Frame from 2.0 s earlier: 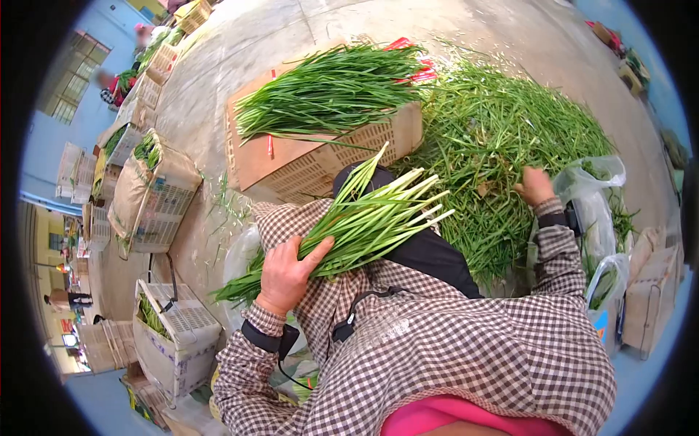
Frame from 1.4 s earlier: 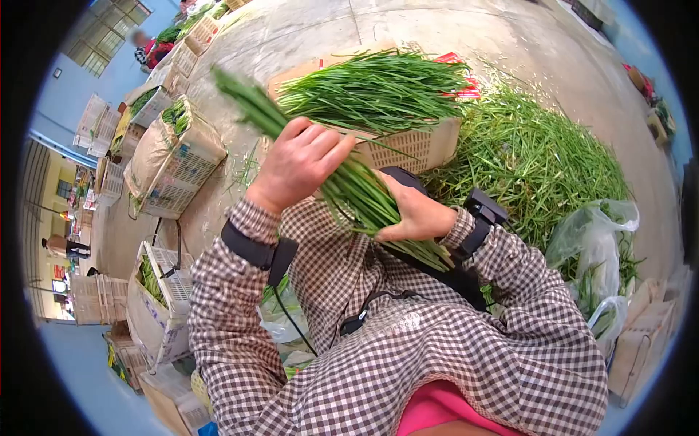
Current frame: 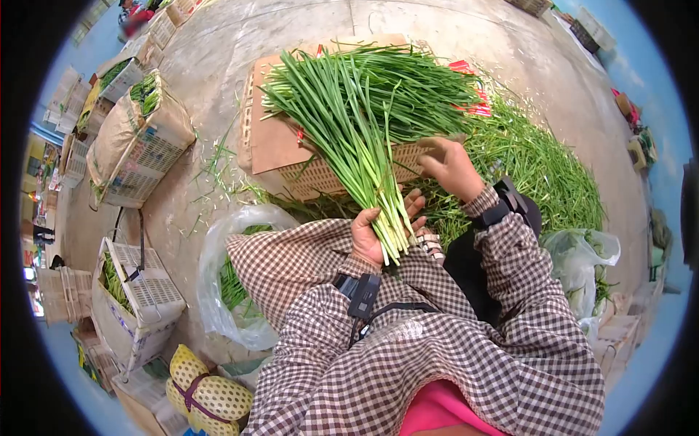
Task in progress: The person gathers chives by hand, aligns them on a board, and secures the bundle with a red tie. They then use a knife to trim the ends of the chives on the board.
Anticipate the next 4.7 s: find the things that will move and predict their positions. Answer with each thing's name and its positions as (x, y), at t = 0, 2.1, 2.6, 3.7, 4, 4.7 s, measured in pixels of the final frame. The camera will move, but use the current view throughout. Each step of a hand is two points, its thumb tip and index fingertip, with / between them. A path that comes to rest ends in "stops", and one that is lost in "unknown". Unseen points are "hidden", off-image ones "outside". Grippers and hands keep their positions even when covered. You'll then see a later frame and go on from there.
bunch of green chives: (349, 147) (340, 150) (345, 156) (347, 163) (348, 163) (352, 160)
left hand: (378, 207)/(404, 185) (340, 207)/(380, 185) (364, 208)/(382, 192) (381, 215)/(393, 192) (381, 218)/(394, 201) (386, 215)/(395, 203)
right hand: (418, 159)/(416, 145) (527, 147)/(534, 139) (384, 224)/(395, 180) (411, 183)/(420, 175) (402, 215)/(404, 206) (395, 199)/(405, 201)

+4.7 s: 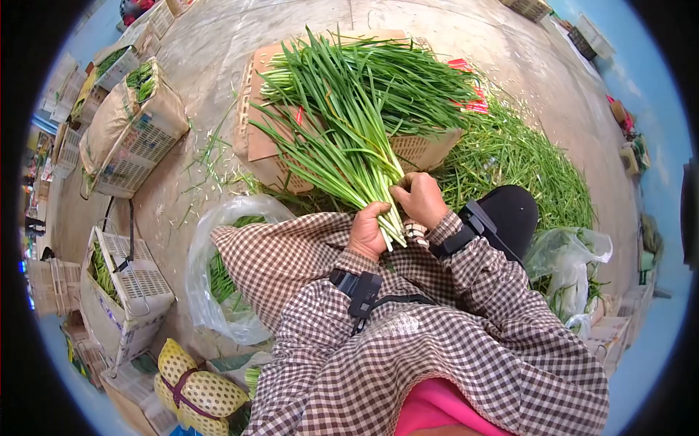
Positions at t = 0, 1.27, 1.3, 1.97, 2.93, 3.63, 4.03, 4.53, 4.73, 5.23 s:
left hand: (384, 204)/(393, 192) (383, 207)/(393, 189) (382, 206)/(393, 189) (381, 204)/(393, 188) (374, 201)/(400, 176) (376, 207)/(392, 190) (379, 203)/(390, 190) (378, 207)/(391, 190) (379, 206)/(394, 186) (377, 206)/(395, 184)
right hand: (393, 188)/(402, 191) (403, 193)/(406, 195) (404, 193)/(407, 195) (396, 195)/(404, 188) (576, 141)/(573, 138) (393, 193)/(393, 189) (387, 196)/(395, 197) (399, 186)/(399, 184) (404, 179)/(405, 182) (398, 181)/(400, 186)

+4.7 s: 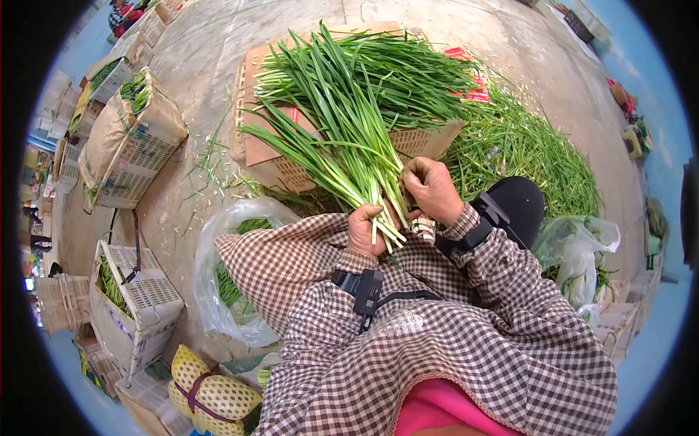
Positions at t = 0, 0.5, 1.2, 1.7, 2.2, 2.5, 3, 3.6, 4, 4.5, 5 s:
bunch of green chives: (345, 146) (345, 146) (340, 139) (346, 139) (344, 134) (352, 91) (360, 129) (377, 128) (377, 127) (381, 122) (382, 121)
left hand: (379, 206)/(393, 184) (377, 206)/(394, 181) (384, 195)/(396, 185) (381, 195)/(396, 185) (383, 188)/(381, 176) (374, 173)/(362, 161) (368, 183)/(388, 177) (374, 184)/(396, 177) (392, 191)/(402, 183) (396, 189)/(406, 181) (389, 183)/(408, 178)
right hand: (403, 176)/(404, 179) (397, 179)/(400, 184) (375, 156)/(381, 157) (411, 161)/(406, 176) (358, 189)/(359, 162) (351, 134)/(339, 130) (385, 140)/(368, 158) (388, 158)/(376, 157) (400, 164)/(400, 173) (401, 152)/(401, 155) (410, 147)/(408, 154)

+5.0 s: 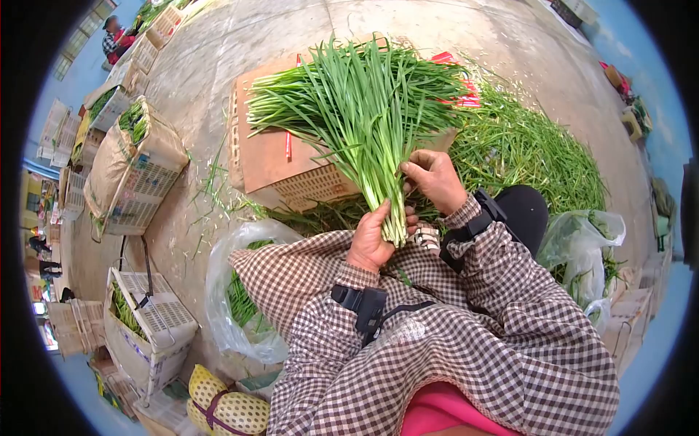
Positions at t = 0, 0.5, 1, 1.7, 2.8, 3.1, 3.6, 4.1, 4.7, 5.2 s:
left hand: (384, 200)/(403, 193) (375, 196)/(400, 198) (378, 198)/(404, 196) (390, 195)/(398, 194) (388, 195)/(400, 187) (391, 194)/(402, 189) (402, 196)/(401, 189) (400, 199)/(400, 192) (386, 197)/(392, 192) (381, 191)/(404, 181)
right hand: (401, 163)/(400, 170) (427, 158)/(427, 163) (417, 172)/(418, 172) (406, 186)/(409, 188) (404, 213)/(413, 204) (413, 207)/(410, 213) (406, 215)/(416, 214) (406, 216)/(413, 218) (555, 145)/(548, 141) (410, 212)/(409, 205)

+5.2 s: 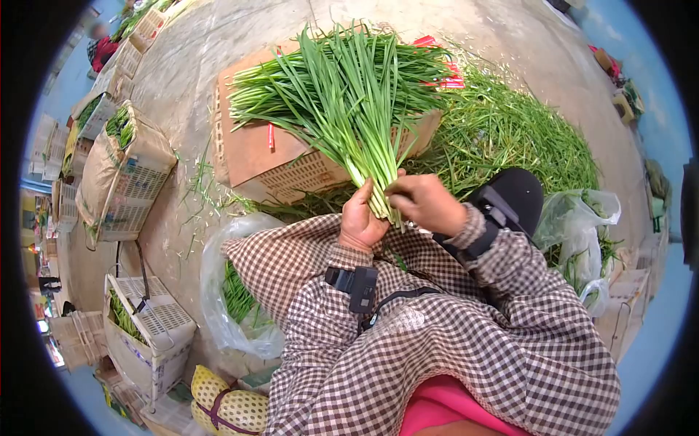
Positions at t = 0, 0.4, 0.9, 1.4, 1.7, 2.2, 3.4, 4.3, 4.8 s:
left hand: (367, 176)/(390, 165) (364, 176)/(380, 163) (382, 178)/(385, 176) (371, 176)/(377, 178) (371, 178)/(376, 178) (364, 173)/(383, 168) (382, 195)/(385, 188) (371, 173)/(375, 175) (349, 169)/(376, 157)
right hand: (398, 195)/(396, 188) (391, 198)/(403, 194) (393, 196)/(400, 197) (415, 192)/(419, 197) (562, 114)/(557, 112) (398, 196)/(404, 188) (390, 189)/(394, 191) (520, 120)/(519, 118) (391, 196)/(402, 188)

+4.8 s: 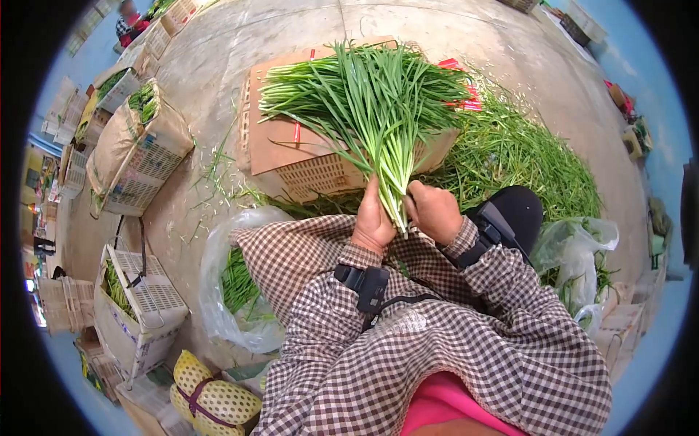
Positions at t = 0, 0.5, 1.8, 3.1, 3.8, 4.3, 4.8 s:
left hand: (368, 172)/(395, 165) (375, 174)/(395, 165) (391, 175)/(404, 179) (395, 184)/(393, 182) (405, 186)/(405, 181) (394, 188)/(408, 181) (400, 186)/(401, 185)
right hand: (405, 203)/(416, 196) (394, 189)/(400, 193) (404, 205)/(411, 196) (526, 158)/(537, 145) (407, 215)/(419, 206) (406, 235)/(414, 216) (418, 227)/(424, 215)

